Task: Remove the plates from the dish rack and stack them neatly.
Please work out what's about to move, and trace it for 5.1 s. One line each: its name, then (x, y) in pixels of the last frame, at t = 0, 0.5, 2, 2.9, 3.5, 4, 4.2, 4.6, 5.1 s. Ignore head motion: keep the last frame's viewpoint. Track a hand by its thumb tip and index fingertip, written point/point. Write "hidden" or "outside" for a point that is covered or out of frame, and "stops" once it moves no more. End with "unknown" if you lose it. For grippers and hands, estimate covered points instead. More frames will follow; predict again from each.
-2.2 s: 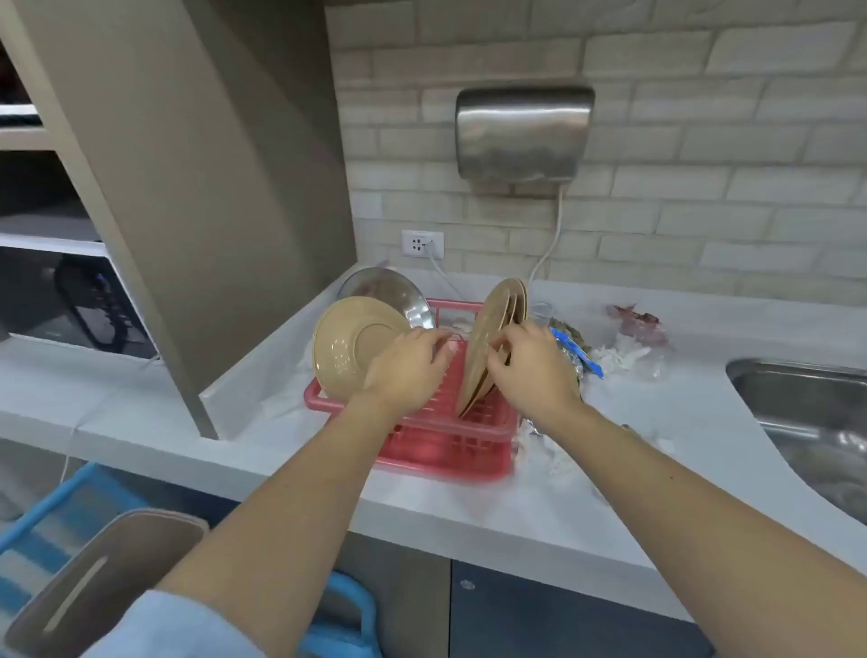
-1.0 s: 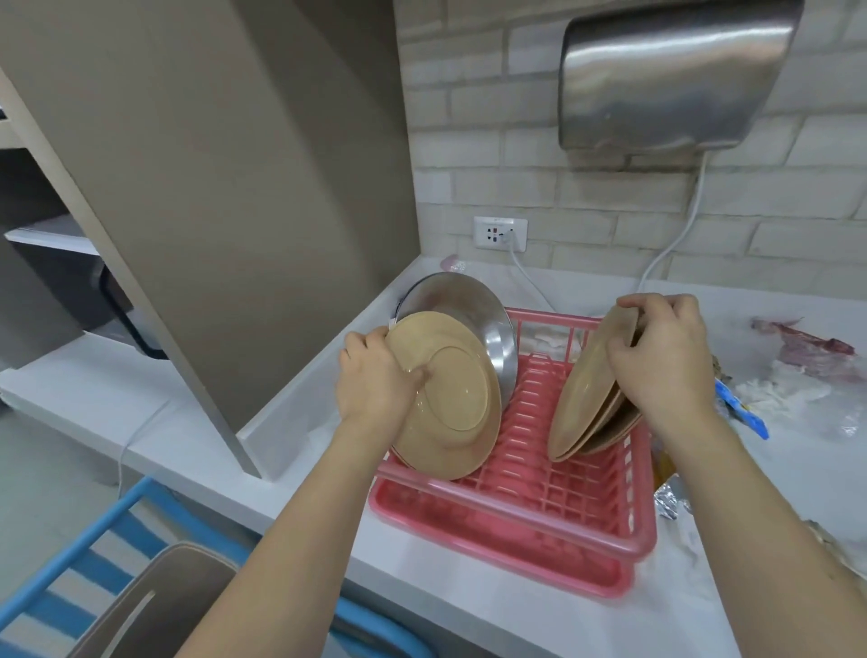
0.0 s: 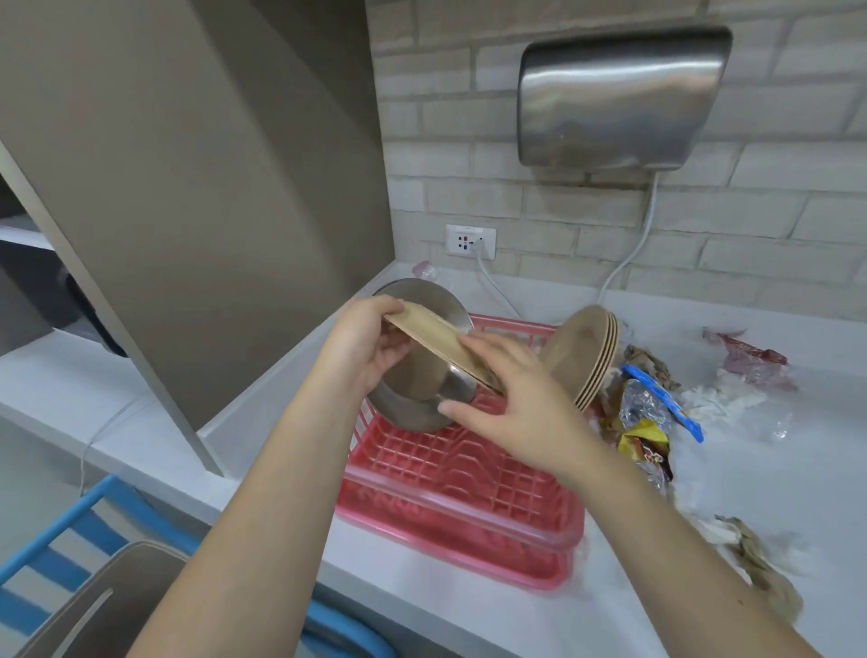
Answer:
beige plate: (439, 347) (476, 355) (445, 442) (443, 489) (435, 495) stops
beige plate: (444, 339) (482, 263) (496, 378) (467, 409) (431, 457) (449, 475) stops
beige plate: (574, 355) (574, 355) (574, 355) (574, 355) (574, 355) (552, 376) (555, 375) (553, 371) (537, 365)
left hand: (403, 309)/(408, 306) (424, 308)/(394, 293) (355, 412)/(364, 410) (350, 476)/(375, 459) (352, 427)/(366, 435) (361, 437)/(369, 446) (370, 424)/(371, 437) (366, 372)/(357, 359) (487, 305)/(499, 282)
right hand: (446, 397)/(456, 334) (530, 335)/(540, 347) (550, 359)/(540, 337) (532, 407)/(515, 381) (494, 491)/(462, 463) (583, 362)/(607, 347) (598, 341)/(623, 339) (605, 334)/(629, 353) (591, 313)/(593, 327)

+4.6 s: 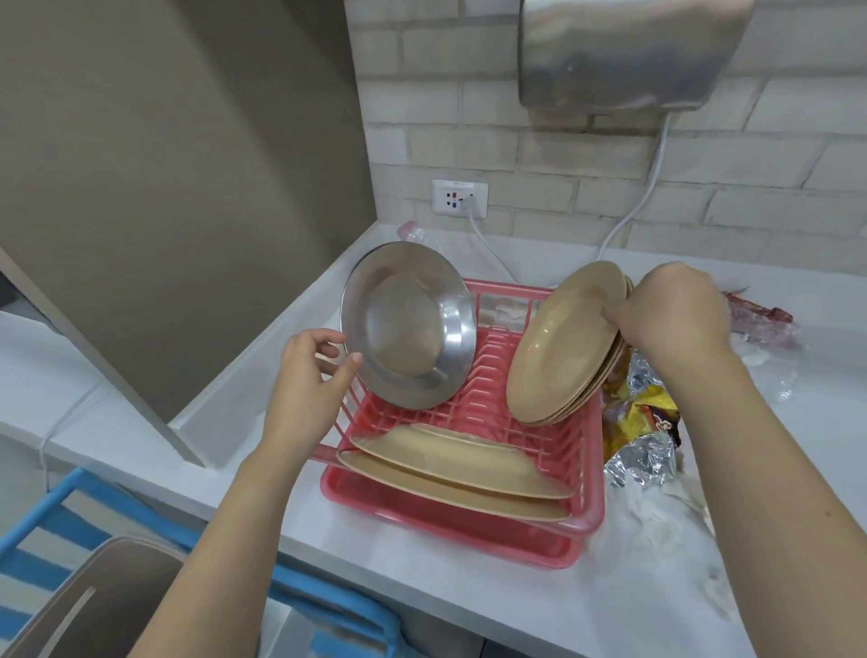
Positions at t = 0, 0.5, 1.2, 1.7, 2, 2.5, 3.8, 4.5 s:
beige plate: (565, 342) (550, 337) (551, 350) (518, 333) (476, 332) (463, 395) (463, 444) (466, 456)
beige plate: hidden hidden hidden (573, 350) (567, 346) (560, 321) (524, 351) (471, 408)
left hand: (357, 350)/(346, 336) (492, 271)/(505, 244) (560, 279)/(577, 255) (498, 268)/(509, 259) (432, 297)/(441, 291) (417, 369)/(423, 361) (428, 425)/(426, 411) (389, 397)/(406, 380)
right hand: (620, 299)/(648, 319) (610, 277)/(611, 293) (625, 285)/(607, 326) (613, 308)/(604, 312) (594, 303)/(610, 306) (602, 294)/(608, 274) (600, 362)/(610, 354) (551, 442)/(541, 419)

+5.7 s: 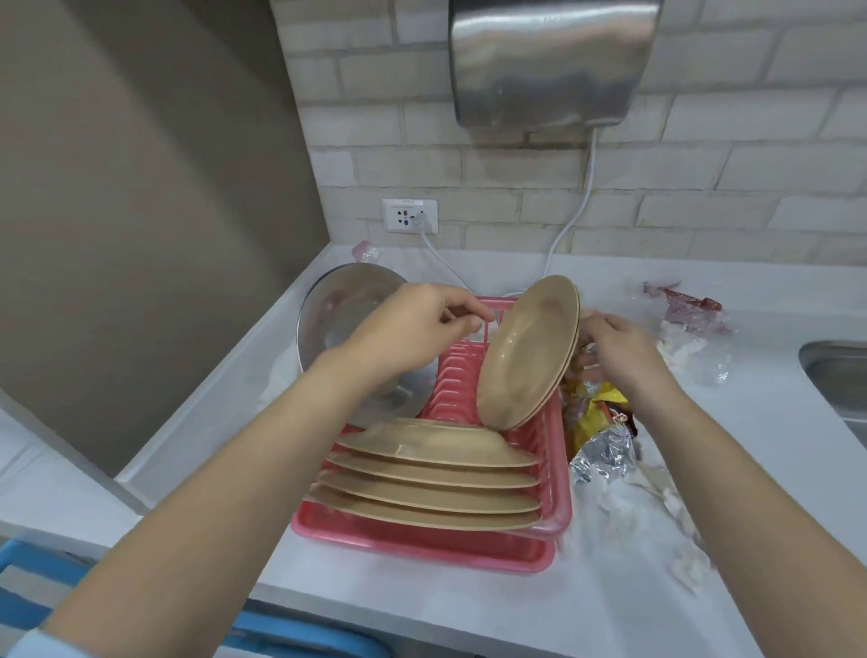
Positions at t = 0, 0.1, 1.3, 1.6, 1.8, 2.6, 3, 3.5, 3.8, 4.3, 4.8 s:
beige plate: (527, 353) (527, 351) (503, 353) (492, 322) (488, 300) (446, 384) (449, 407) (454, 433) (452, 430) (440, 431) (440, 431)
beige plate: hidden hidden (542, 352) (531, 369) (548, 322) (548, 322) (525, 336) (508, 337) (458, 339) (437, 390) (435, 389)
left hand: (479, 319)/(493, 318) (511, 316)/(524, 315) (503, 293)/(504, 273) (465, 257)/(467, 241) (446, 252)/(436, 234) (385, 349)/(385, 343) (374, 399)/(374, 391) (373, 436)/(380, 425) (372, 430)/(373, 422) (342, 358)/(336, 382) (328, 342)/(315, 349)
right hand: (581, 322)/(568, 326) (580, 319)/(564, 324) (571, 312)/(572, 304) (539, 295)/(542, 291) (480, 337)/(491, 284) (507, 373)/(485, 347) (519, 355)/(519, 364) (549, 328)/(531, 289) (524, 327)/(501, 300) (490, 386)/(455, 365) (468, 395)/(443, 369)

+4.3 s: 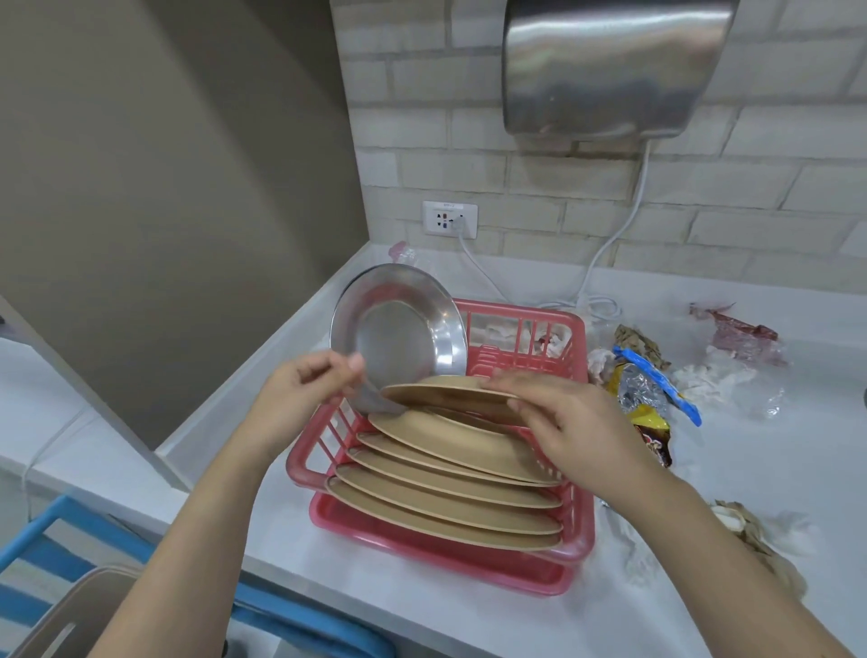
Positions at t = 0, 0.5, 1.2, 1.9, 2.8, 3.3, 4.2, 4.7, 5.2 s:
beige plate: (461, 399) (458, 398) (453, 399) (447, 418) (463, 422) stops
steel plate: (398, 338) (397, 338) (396, 329) (397, 331) (398, 335) (402, 322) (474, 343) (467, 386) (463, 414)
steel plate: hidden hidden hidden hidden hidden hidden (395, 320) (395, 320) (397, 338)
left hand: (369, 360)/(361, 383) (357, 341)/(344, 347) (352, 315)/(341, 332) (356, 324)/(346, 331) (356, 308)/(335, 304) (370, 279)/(352, 272) (424, 311)/(401, 307) (389, 378)/(393, 366) (352, 313)/(337, 286)
right hand: (515, 401)/(481, 376) (493, 408)/(469, 380) (486, 404)/(466, 380) (474, 437)/(455, 415) (424, 295)/(423, 274) (438, 271)/(443, 253) (543, 331)/(541, 332) (524, 413)/(517, 388) (523, 451)/(507, 411)

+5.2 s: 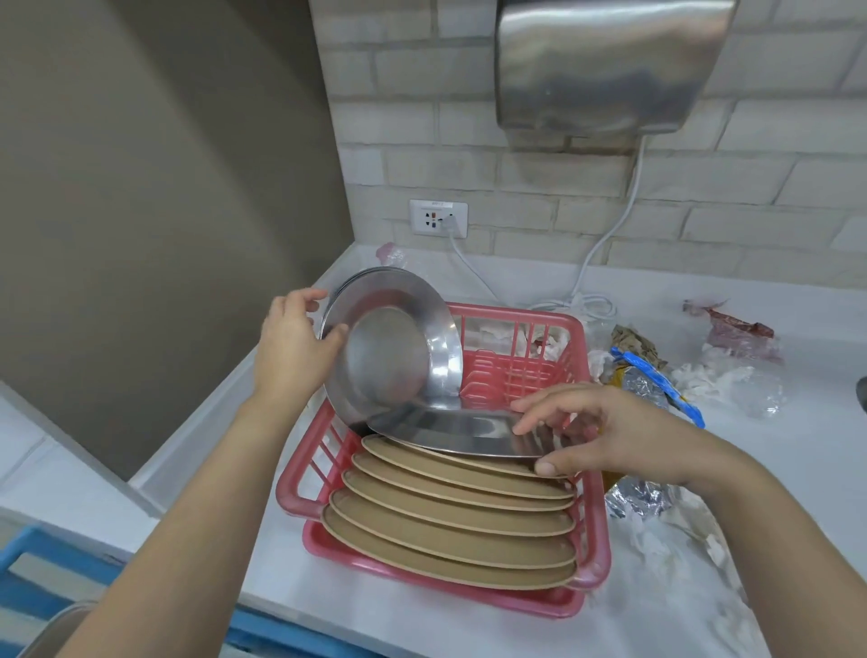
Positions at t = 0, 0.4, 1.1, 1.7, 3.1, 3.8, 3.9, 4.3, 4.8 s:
steel plate: (467, 431) (457, 397) (457, 411) (466, 415) stops
steel plate: (392, 349) (392, 341) (395, 328) (396, 328) (414, 318) (476, 332) (476, 349) (465, 377) (458, 416)
steel plate: hidden hidden hidden hidden (343, 352) (388, 319) (395, 318) (401, 324) (401, 330)
left hand: (342, 323)/(325, 294) (344, 334)/(327, 321) (349, 308)/(337, 302) (354, 307)/(345, 294) (344, 284)/(351, 307) (343, 282)/(341, 297) stops
right hand: (535, 472)/(515, 428) (526, 453)/(529, 428) (529, 472)/(518, 452) (425, 275)/(425, 254) (444, 257)/(456, 240) (537, 304)/(559, 297) (536, 325)/(559, 320) (523, 392)/(511, 371) (511, 456)/(482, 401)

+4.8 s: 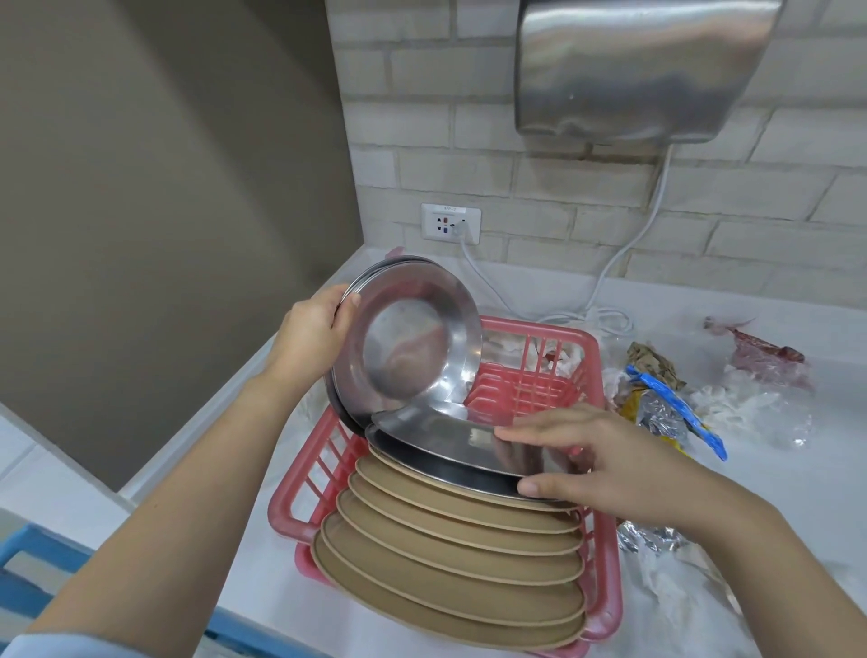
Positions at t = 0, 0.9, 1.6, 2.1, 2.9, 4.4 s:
steel plate: (406, 342) (409, 343) (422, 323) (440, 312) (509, 327) (474, 426)
steel plate: hidden hidden hidden (368, 375) (400, 324) (424, 318)
left hand: (351, 293)/(349, 310) (355, 292)/(360, 310) (360, 333)/(371, 297) (356, 342)/(379, 288) (357, 314)/(374, 285) (365, 296)/(380, 269)
right hand: (519, 492)/(489, 428) (430, 296)/(447, 256) (456, 270)/(466, 255) (486, 269)/(503, 255) (585, 313)/(574, 297) (510, 435)/(489, 399)

